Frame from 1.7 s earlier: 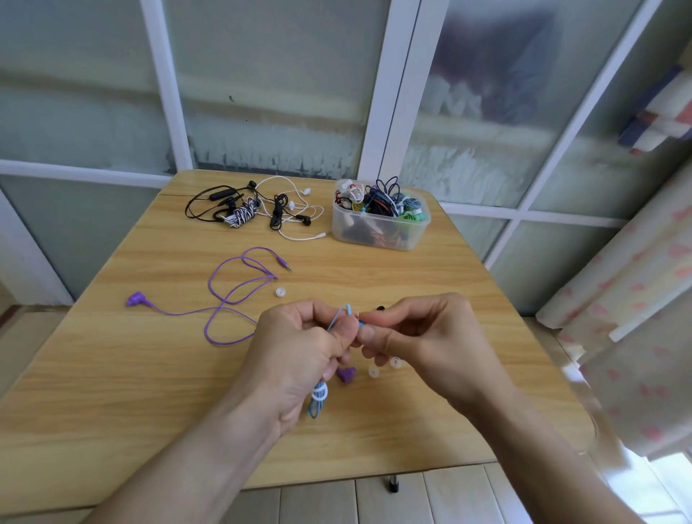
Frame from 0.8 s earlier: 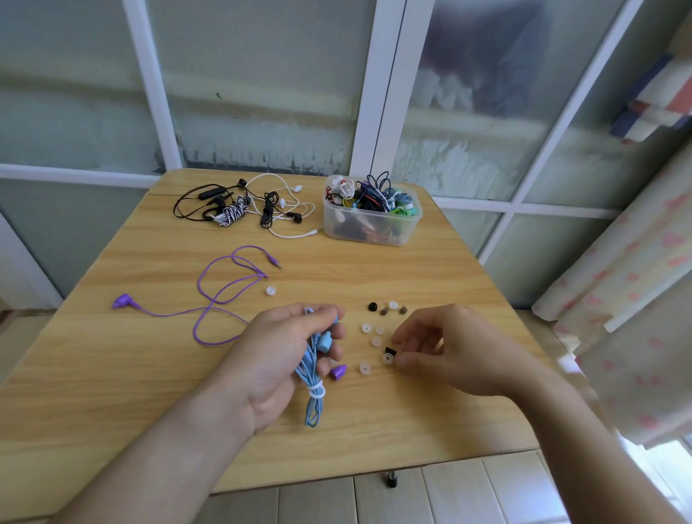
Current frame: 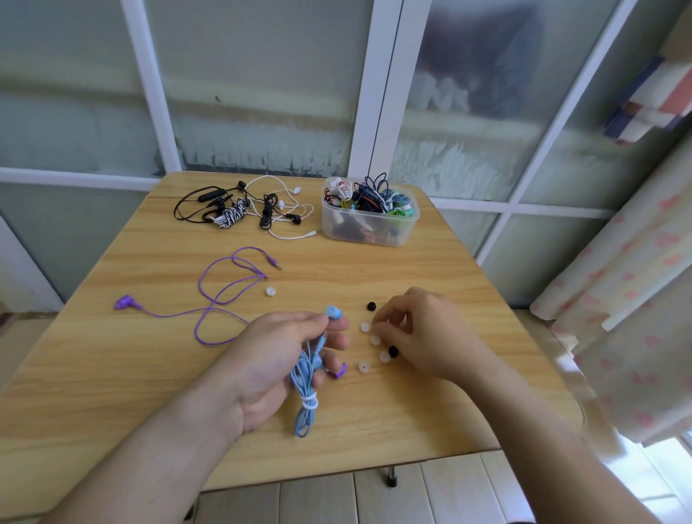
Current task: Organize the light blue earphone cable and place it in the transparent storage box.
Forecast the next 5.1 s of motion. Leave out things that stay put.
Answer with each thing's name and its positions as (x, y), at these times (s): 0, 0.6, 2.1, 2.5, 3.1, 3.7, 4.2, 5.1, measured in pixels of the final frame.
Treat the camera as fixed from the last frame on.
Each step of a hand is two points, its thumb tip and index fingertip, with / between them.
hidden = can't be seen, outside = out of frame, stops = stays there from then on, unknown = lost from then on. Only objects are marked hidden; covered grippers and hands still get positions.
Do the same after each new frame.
light blue earphones: (308, 373) (301, 358) (314, 323) (318, 328) (310, 325) (315, 333) (309, 325) (308, 314)
translucent silicone ear tip: (377, 327) hidden (363, 316) (365, 323) (355, 320) (359, 333) (352, 311) (353, 302)
left hand: (328, 319)/(350, 328) (322, 286)/(316, 302) (361, 320)/(352, 316) (355, 327)/(357, 322) (346, 318)/(344, 317) (351, 332)/(348, 333) (342, 315)/(332, 319) (342, 306)/(333, 306)
right hand: (378, 327)/(373, 329) (344, 333)/(341, 329) (358, 334)/(359, 316) (359, 350)/(362, 329) (360, 332)/(354, 314) (363, 338)/(359, 328) (356, 319)/(357, 313) (357, 312)/(354, 293)

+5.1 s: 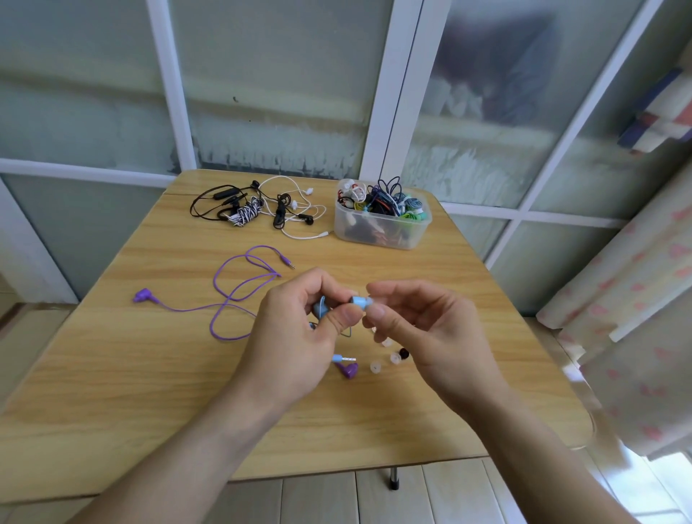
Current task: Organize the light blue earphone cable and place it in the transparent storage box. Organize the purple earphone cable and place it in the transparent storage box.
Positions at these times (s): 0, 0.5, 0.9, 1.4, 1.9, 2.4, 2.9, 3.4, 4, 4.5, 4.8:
light blue earphones: (324, 313) (322, 314) (335, 315) (323, 312) (316, 329) (307, 325) (410, 149) (395, 194) (401, 200) stops
purple earphones: (235, 293) (235, 293) (235, 293) (235, 293) (235, 293) (235, 293) (235, 293) (235, 293) (259, 312) (234, 308) (218, 316)
left hand: (358, 307)/(350, 306) (358, 311)/(352, 311) (348, 307)/(355, 314) (355, 300)/(351, 298) (325, 276)/(334, 275) (299, 234)/(304, 253) (283, 273)/(279, 256) (278, 284)/(262, 267) (239, 263)/(245, 262) (201, 255)/(207, 254) (209, 233)/(196, 230)
right hand: (373, 312)/(370, 294) (370, 313)/(363, 305) (374, 315)/(356, 315) (371, 306)/(368, 291) (328, 331)/(337, 276) (299, 300)/(295, 276) (412, 139)/(413, 135) (406, 185)/(399, 186) (299, 260)/(291, 236) (260, 338)/(268, 309) (237, 345)/(204, 298)

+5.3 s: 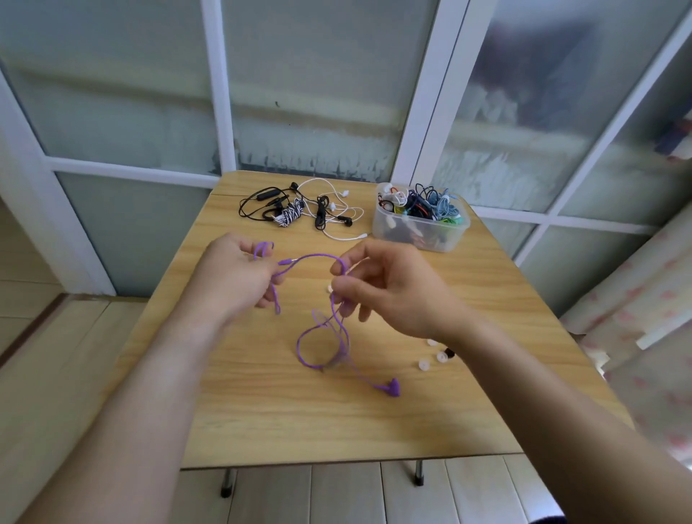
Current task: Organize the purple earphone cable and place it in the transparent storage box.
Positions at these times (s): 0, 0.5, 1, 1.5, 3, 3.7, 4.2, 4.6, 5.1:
purple earphones: (322, 303) (339, 315) (319, 303) (351, 342) (365, 358) (365, 359) (366, 370) stops
white silicone ear tip: (445, 308) (445, 308) (445, 308) hidden (426, 299) (423, 299) (432, 326) stops
left hand: (269, 261)/(270, 255) (278, 242)/(258, 227) (371, 336)/(394, 339) (405, 304)/(392, 302) (421, 310)/(418, 293) (425, 304)/(419, 295) (432, 331)/(428, 326) stops
right hand: (334, 286)/(338, 278) (384, 416)/(381, 366) (400, 366)/(392, 360) (407, 323)/(412, 324) (425, 315)/(430, 299) (428, 311)/(422, 299) (434, 337)/(431, 323) (442, 330)/(434, 321) (435, 329)/(427, 322)

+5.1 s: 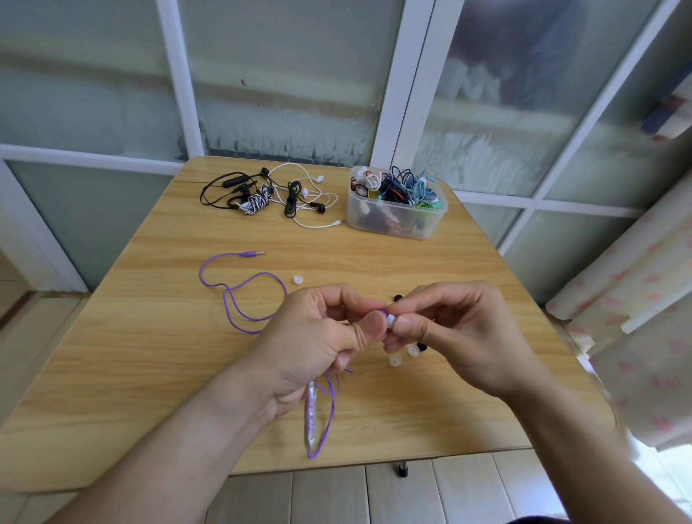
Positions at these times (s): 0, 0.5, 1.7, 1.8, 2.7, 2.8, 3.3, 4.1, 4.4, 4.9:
purple earphones: (318, 373) (316, 373) (314, 376) (316, 376) (312, 379) (312, 380) (297, 370) (293, 357) (316, 351) (338, 368)
white silicone ear tip: (390, 321) (385, 314) (383, 316) (382, 318) (385, 296) (385, 297) (320, 282) (298, 276) (345, 274) (349, 289)
left hand: (392, 323)/(385, 318) (388, 323)/(378, 314) (385, 323)/(379, 311) (388, 328)/(380, 316) (372, 299)/(380, 286) (373, 300)/(382, 287) (304, 282)/(325, 274) (298, 278)/(301, 274) (351, 299)/(352, 274) (369, 309)/(366, 278)
right hand: (394, 322)/(385, 315) (388, 324)/(370, 310) (390, 327)/(390, 319) (388, 328)/(390, 318) (387, 306)/(384, 293) (389, 303)/(384, 295) (394, 281)/(384, 278) (345, 275)/(341, 268) (364, 309)/(364, 302) (380, 305)/(373, 308)

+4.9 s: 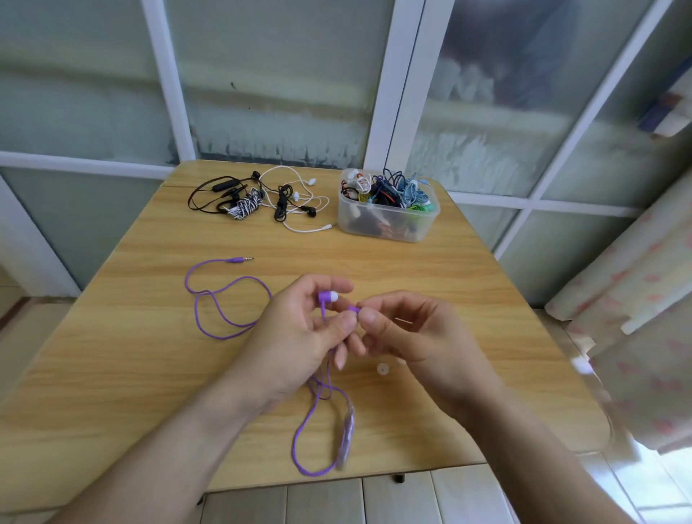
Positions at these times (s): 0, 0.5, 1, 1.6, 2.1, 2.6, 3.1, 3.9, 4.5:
purple earphones: (322, 378) (314, 376) (313, 379) (313, 388) (313, 393) (317, 394) (315, 386) (316, 396) (315, 390)
white silicone ear tip: (334, 296) (323, 309) (327, 315) hidden hidden hidden hidden (325, 312) (322, 310)
white silicone ear tip: hidden (363, 307) (363, 313) (358, 326) (355, 328) (358, 318) (362, 308) (361, 314) (361, 303)
left hand: (354, 317)/(352, 285) (352, 307)/(350, 301) (357, 315)/(352, 311) (352, 327)/(339, 325) (358, 341)/(338, 326) (358, 327)/(354, 324) (361, 315)/(361, 302) (359, 318)/(349, 316) (354, 306)/(356, 285)
right hand: (365, 313)/(358, 316) (373, 319)/(360, 298) (370, 322)/(361, 307) (365, 336)/(355, 328) (363, 337)/(364, 326) (365, 320)/(360, 312) (369, 318)/(365, 305) (365, 318)/(349, 322) (364, 311)/(363, 303)

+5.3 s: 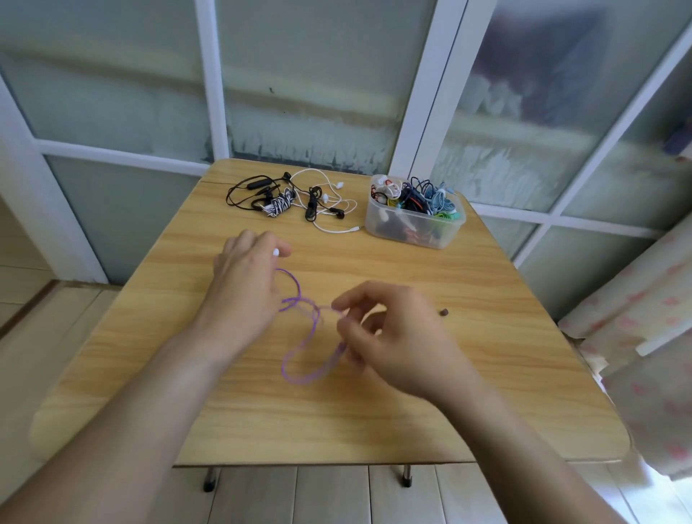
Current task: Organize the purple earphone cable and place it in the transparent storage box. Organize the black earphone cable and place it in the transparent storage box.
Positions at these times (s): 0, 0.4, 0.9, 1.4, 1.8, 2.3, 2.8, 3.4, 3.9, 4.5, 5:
purple earphones: (306, 321) (274, 269) (288, 266) (365, 187) (418, 150) (397, 180) (392, 185) (409, 182) stops
black bundled earphones: (314, 204) (314, 204) (314, 204) (314, 204) (314, 204) (314, 204) (314, 204) (310, 200) (337, 172) (361, 315) (329, 307)
left hand: (265, 268)/(287, 251) (260, 264)/(255, 254) (275, 249)/(276, 250) (283, 245)/(288, 246) (300, 247)/(304, 254) (305, 241)/(307, 248) (300, 237)/(303, 244) (277, 237)/(279, 243) (295, 220)/(299, 229) (356, 259)/(358, 273) (339, 273)/(353, 258)
right hand: (348, 322)/(335, 316) (264, 304)/(279, 242) (276, 285)/(280, 269) (367, 182)/(363, 187) (425, 146)/(424, 152) (395, 144)/(408, 175) (402, 169)/(411, 170) (315, 207)/(313, 202) (339, 185)/(341, 173) (359, 342)/(367, 345) (343, 342)/(360, 315)

